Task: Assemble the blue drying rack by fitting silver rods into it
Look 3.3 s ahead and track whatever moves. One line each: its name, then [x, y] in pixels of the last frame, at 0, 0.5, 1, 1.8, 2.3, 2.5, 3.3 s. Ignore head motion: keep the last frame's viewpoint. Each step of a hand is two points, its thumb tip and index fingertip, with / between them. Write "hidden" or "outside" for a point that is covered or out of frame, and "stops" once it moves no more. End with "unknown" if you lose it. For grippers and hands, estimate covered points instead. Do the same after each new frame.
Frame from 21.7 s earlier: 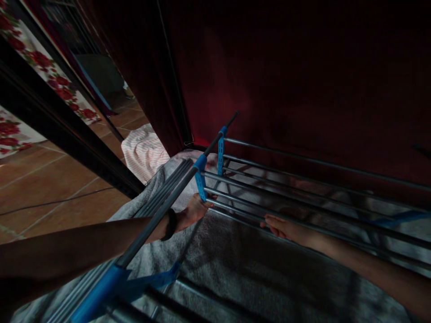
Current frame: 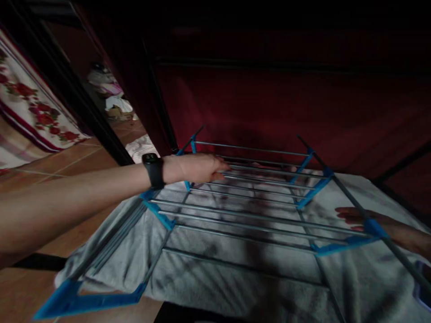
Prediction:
blue drying rack with silver rods: hidden [240, 235] [245, 220] [248, 209] [241, 209] [240, 208] [240, 205]

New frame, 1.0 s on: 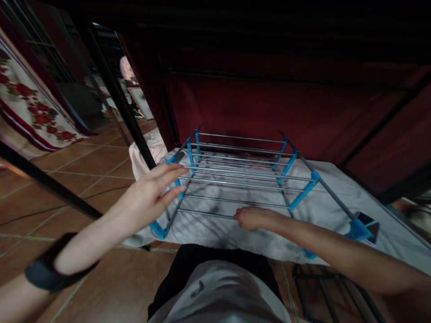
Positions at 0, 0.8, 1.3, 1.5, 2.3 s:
left hand: [186, 191]/[191, 174] [209, 209]/[212, 202] [184, 200]/[180, 196] unknown

